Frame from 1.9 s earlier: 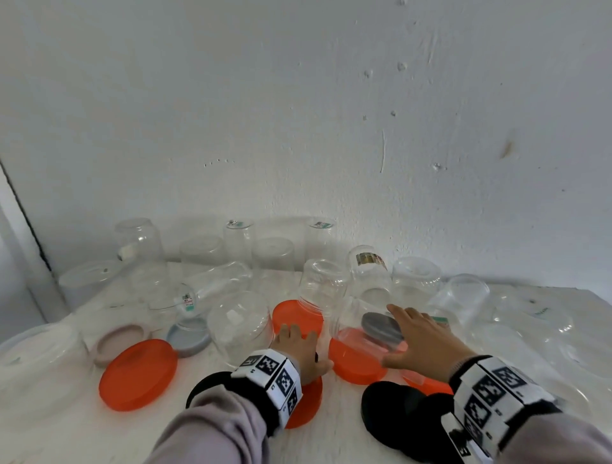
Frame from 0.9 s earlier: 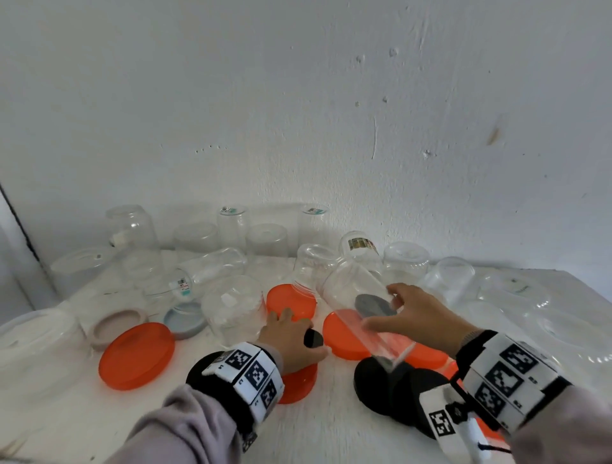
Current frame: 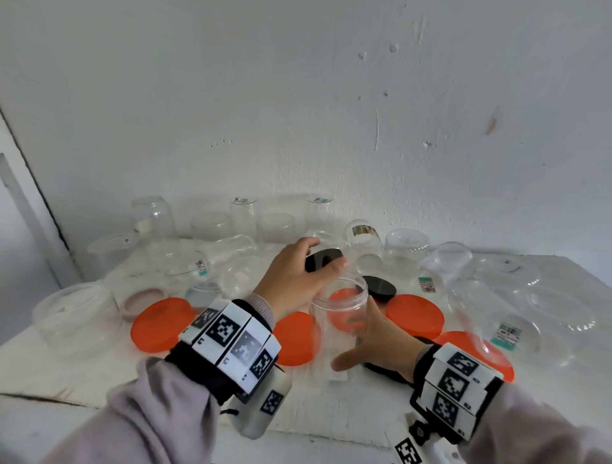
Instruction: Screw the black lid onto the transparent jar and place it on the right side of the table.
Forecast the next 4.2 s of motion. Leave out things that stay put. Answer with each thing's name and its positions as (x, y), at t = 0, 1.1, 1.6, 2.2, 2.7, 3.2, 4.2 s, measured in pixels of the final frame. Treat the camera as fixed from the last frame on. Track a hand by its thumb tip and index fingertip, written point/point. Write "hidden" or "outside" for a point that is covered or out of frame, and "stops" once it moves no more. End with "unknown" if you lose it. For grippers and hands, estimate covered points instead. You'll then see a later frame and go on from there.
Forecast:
tall transparent jar: (339, 327) (347, 341) (341, 341) stops
black round lid: (324, 260) (353, 288) (340, 289) (340, 292) stops
left hand: (346, 258)/(323, 235) (382, 310)/(351, 254) (357, 334)/(333, 278) (359, 334)/(335, 282) (358, 334)/(336, 281) (358, 336)/(340, 284) (360, 334)/(338, 288)
right hand: (329, 370)/(343, 298) (337, 360)/(339, 290) (329, 307)/(320, 253) (342, 322)/(306, 277) (339, 324)/(308, 279) (329, 323)/(309, 281) (318, 319)/(320, 281)

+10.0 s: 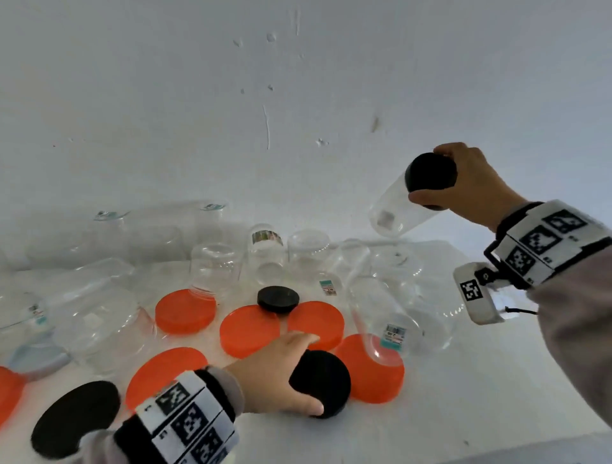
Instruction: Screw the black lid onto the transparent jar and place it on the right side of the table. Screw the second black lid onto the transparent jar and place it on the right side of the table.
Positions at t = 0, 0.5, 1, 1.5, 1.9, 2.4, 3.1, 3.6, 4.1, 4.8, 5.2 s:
tall transparent jar: (404, 205) (444, 237) (438, 245) (443, 245) stops
black round lid: (431, 178) (449, 216) (443, 214) (448, 218) stops
tall transparent jar: (378, 320) (378, 320) (378, 320) (378, 320) (380, 323) (382, 318) (248, 355) (216, 374) (214, 391) (203, 408) (198, 413)
black round lid: (320, 383) (324, 366) (324, 339) (320, 318) (290, 335) (234, 370) (151, 337) (139, 311) (190, 329) (203, 336) (196, 342)
left hand: (326, 402)/(324, 329) (327, 388)/(337, 326) (331, 369)/(335, 304) (334, 344)/(321, 291) (305, 359)/(295, 307) (251, 392)/(244, 335) (183, 338)/(178, 297) (190, 303)/(181, 273) (232, 341)/(222, 289) (235, 386)/(192, 288) (239, 384)/(217, 308)
right hand: (410, 196)/(434, 153) (438, 230)/(455, 208) (438, 229)/(451, 219) (370, 271)/(376, 247) (341, 318)/(360, 290) (357, 310)/(370, 285) (267, 351)/(267, 339) (229, 420)/(233, 340) (224, 413)/(218, 317) (238, 368)/(230, 276) (201, 369)/(168, 313)

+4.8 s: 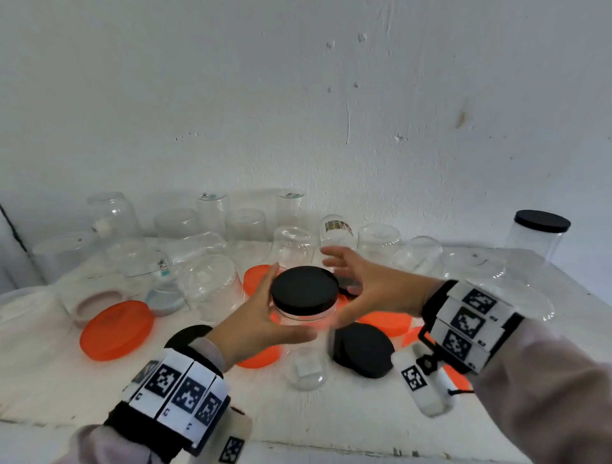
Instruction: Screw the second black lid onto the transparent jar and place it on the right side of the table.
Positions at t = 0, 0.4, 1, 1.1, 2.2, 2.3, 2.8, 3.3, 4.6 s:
left hand: (322, 338)/(284, 259) (325, 339)/(303, 277) (322, 336)/(305, 276) (323, 335)/(306, 276) (321, 336)/(305, 286) stops
right hand: (323, 326)/(316, 251) (295, 320)/(267, 274) (280, 320)/(272, 278) (270, 316)/(284, 279) (270, 315)/(295, 276) (281, 321)/(282, 274) (279, 319)/(285, 274) (272, 314)/(293, 275) (289, 321)/(277, 274)

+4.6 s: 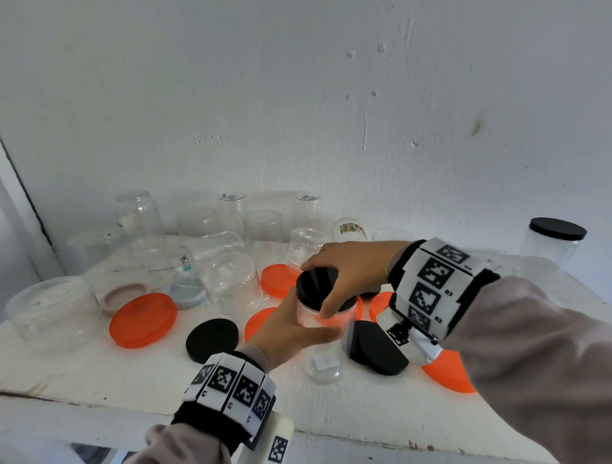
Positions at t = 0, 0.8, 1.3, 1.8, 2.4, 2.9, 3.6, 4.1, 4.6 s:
right hand: (312, 314)/(300, 270) (295, 308)/(318, 279) (300, 308)/(319, 276) (298, 308)/(311, 270) (313, 318)/(286, 274) (316, 318)/(293, 274) (296, 309)/(304, 277) (302, 313)/(295, 274) (303, 311)/(304, 285)

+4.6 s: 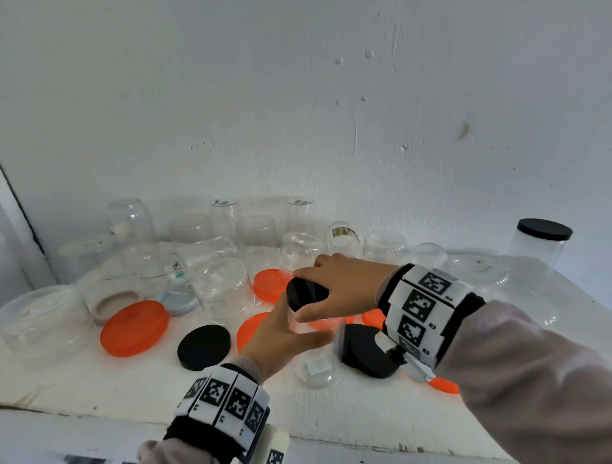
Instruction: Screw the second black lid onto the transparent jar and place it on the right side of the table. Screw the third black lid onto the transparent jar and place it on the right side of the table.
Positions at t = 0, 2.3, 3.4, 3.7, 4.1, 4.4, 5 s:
tall transparent jar: (317, 344) (470, 236) stops
black round lid: (314, 298) (474, 209) stops
transparent jar with sticker: (426, 257) (426, 257) (412, 265) (411, 262) (404, 240) (389, 241) (344, 287)
black round lid: (373, 352) (385, 296) (370, 287) (368, 290) (350, 286) (313, 285) (280, 276)
left hand: (333, 334)/(316, 289) (388, 334)/(396, 290) (381, 316)/(376, 276) (378, 317)/(369, 276) (362, 307)/(344, 272) (325, 299)/(306, 265) (296, 284)/(269, 255)
right hand: (291, 316)/(293, 289) (467, 222)/(475, 207) (410, 284)/(383, 268) (422, 287)/(390, 260) (414, 276)/(392, 227) (394, 269)/(396, 218) (370, 285)/(369, 295)

